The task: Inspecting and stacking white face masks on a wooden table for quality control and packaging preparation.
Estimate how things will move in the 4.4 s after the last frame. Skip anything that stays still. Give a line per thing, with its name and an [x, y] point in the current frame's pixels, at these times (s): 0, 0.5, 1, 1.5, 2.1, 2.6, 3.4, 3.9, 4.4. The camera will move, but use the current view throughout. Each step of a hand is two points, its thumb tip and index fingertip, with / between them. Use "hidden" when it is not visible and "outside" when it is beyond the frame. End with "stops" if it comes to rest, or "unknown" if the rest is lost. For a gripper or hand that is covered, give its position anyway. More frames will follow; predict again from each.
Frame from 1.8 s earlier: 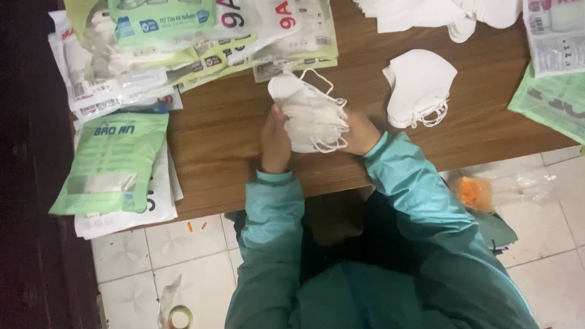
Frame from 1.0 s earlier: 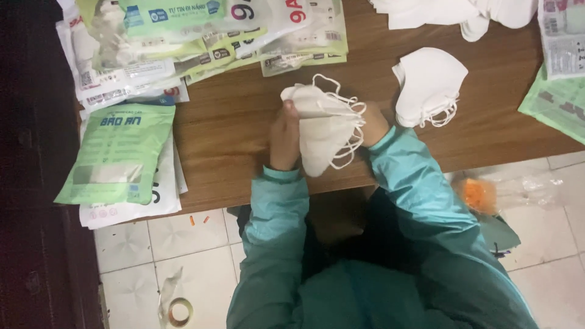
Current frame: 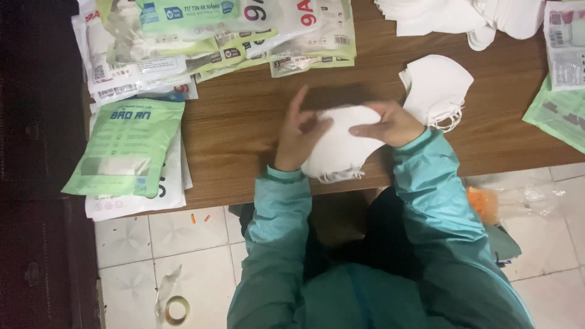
stack of white face masks: [340, 142] [308, 113] [306, 119] [314, 121] stops
left hand: [331, 123]/[303, 89] [282, 90]/[304, 85] [284, 97]/[307, 91] stops
right hand: [348, 134]/[347, 123] [324, 129]/[336, 111] [334, 128]/[333, 111] [347, 116]/[343, 106] [346, 115]/[343, 114] [337, 133]/[336, 115] [337, 134]/[332, 117] [336, 125]/[337, 94] [333, 139]/[333, 114]

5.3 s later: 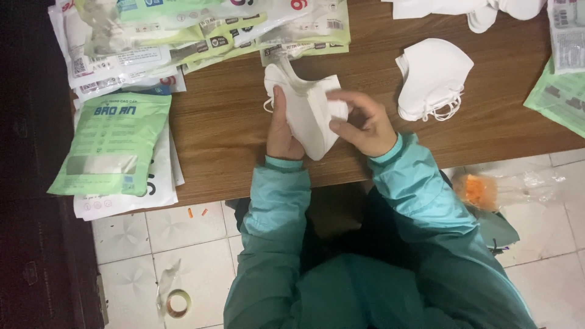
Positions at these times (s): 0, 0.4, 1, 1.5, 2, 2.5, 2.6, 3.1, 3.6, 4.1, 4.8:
right hand: [330, 124]/[332, 95] [337, 119]/[325, 115] [333, 120]/[330, 98] [329, 129]/[327, 110] [330, 129]/[329, 106] [329, 129]/[327, 105] [330, 127]/[329, 103] [338, 118]/[334, 99] [335, 123]/[333, 100] [333, 124]/[332, 101] [336, 116]/[329, 103]

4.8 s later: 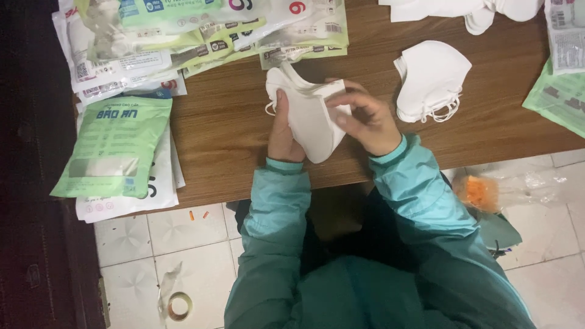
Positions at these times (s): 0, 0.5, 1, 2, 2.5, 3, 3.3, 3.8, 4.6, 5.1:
stack of white face masks: [309, 112] [309, 112] [311, 111] [330, 96] [318, 90] [192, 96] [167, 110] [169, 120] [165, 121] [340, 83]
white 9A mask bag: [567, 36] [567, 36] [567, 36] [567, 36] [567, 36] [567, 36] outside outside [323, 80] [305, 138]
left hand: [286, 85]/[307, 75] [284, 86]/[306, 78] [288, 88]/[303, 83] [329, 135]/[277, 68] [310, 112]/[307, 101] [236, 120]/[228, 90] [198, 136]/[202, 105] [190, 131]/[206, 114] [218, 136]/[215, 113] [324, 116]/[325, 93]
right hand: [335, 117]/[327, 105] [328, 128]/[327, 103] [334, 113]/[334, 79] [336, 115]/[337, 97] [342, 101]/[350, 73] [512, 63]/[540, 36] [529, 53]/[558, 43] [541, 47]/[557, 46] [309, 166]/[307, 159] [351, 122]/[344, 82]

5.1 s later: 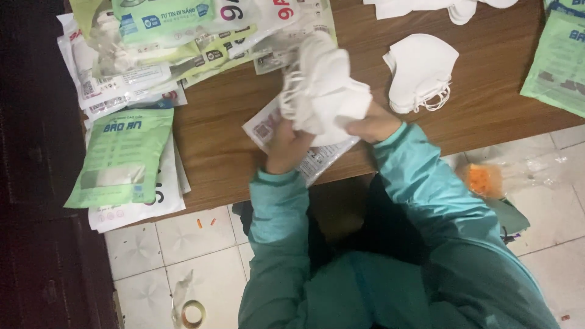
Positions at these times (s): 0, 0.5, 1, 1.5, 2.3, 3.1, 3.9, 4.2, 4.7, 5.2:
stack of white face masks: [327, 91] [356, 82] [358, 89] [333, 120] [358, 89] [320, 133] hidden hidden hidden hidden
white 9A mask bag: [297, 146] [282, 127] [241, 133] [235, 134] [239, 132] [259, 128] [296, 124] [309, 122] [308, 120] [259, 120]
left hand: [313, 124]/[313, 103] [323, 146]/[318, 125] [288, 130]/[276, 110] [315, 113]/[302, 101] [278, 126]/[266, 111] [282, 117]/[282, 109] [340, 137]/[338, 123] [335, 130]/[320, 123] [285, 123]/[278, 116] [227, 158]/[170, 175]
right hand: [341, 127]/[332, 90] [360, 92]/[362, 71] [364, 98]/[362, 78] [337, 129]/[333, 104] [363, 100]/[365, 78] [331, 128]/[321, 115] [322, 133]/[316, 116] [337, 127]/[337, 109] [371, 78]/[364, 72] [282, 134]/[279, 116]

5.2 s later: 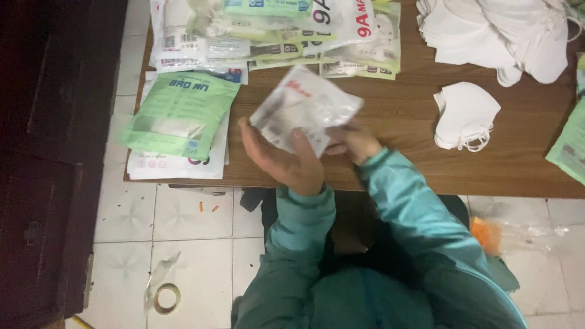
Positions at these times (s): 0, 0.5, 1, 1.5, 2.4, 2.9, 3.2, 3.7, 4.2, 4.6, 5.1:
white 9A mask bag: [306, 111] [268, 120] stops
small pile of white face masks: [465, 114] [465, 114] [449, 106] [427, 106] [485, 69] stops
white face mask: hidden hidden hidden hidden [417, 110] [395, 125] [373, 134] [373, 135] [372, 132] [367, 126] hidden
white face mask: hidden hidden hidden hidden hidden hidden [421, 107] [421, 107] [426, 104] [428, 121] [392, 135]
left hand: [297, 125]/[245, 125] [336, 118]/[332, 105] [373, 120]/[368, 106] [394, 109]/[386, 97] [368, 114]/[366, 104] [378, 117]/[368, 104] [366, 116]/[369, 114] [363, 116]/[368, 117] [362, 115]/[366, 122] [360, 114]/[363, 114] [367, 118]/[372, 116]
right hand: [326, 129]/[325, 114] [387, 103]/[388, 94] [436, 110]/[473, 80] [409, 106]/[428, 95] [432, 104]/[442, 93] [421, 106]/[420, 100] [424, 95]/[426, 90] [414, 108]/[438, 83] [442, 89]/[452, 88] [443, 99]/[449, 93] [395, 116]/[399, 114]

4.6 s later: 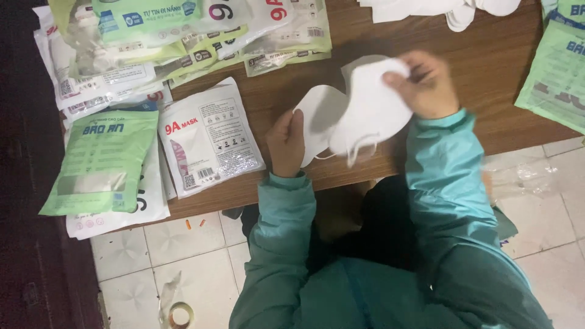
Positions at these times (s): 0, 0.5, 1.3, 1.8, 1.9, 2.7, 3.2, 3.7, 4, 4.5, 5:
white face mask: [373, 105] [339, 128] [329, 125] [327, 123] [326, 123] hidden hidden hidden hidden hidden hidden
white face mask: hidden [375, 79] [375, 79] [373, 83] [376, 78] [338, 129] [330, 127] [332, 126] [331, 126] [329, 127] hidden
white face mask: hidden hidden hidden hidden hidden [375, 81] [375, 81] [375, 81] [375, 85] [387, 66] [342, 123]
left hand: [299, 114]/[305, 110] [308, 116]/[316, 111] [305, 115]/[309, 130] [302, 113]/[310, 125] [302, 113]/[308, 127] [307, 115]/[314, 114] [303, 115]/[311, 122] [304, 115]/[307, 124] [304, 114]/[310, 114] [302, 115]/[304, 129] [302, 114]/[308, 128]
right hand: [385, 75]/[390, 68] [339, 105]/[344, 101] [366, 78]/[385, 47] [389, 61]/[394, 52] [403, 51]/[406, 48] [342, 103]/[343, 101] [379, 70]/[383, 62] [379, 81]/[392, 57] [380, 81]/[391, 64] [426, 40]/[427, 45] [353, 88]/[359, 90]

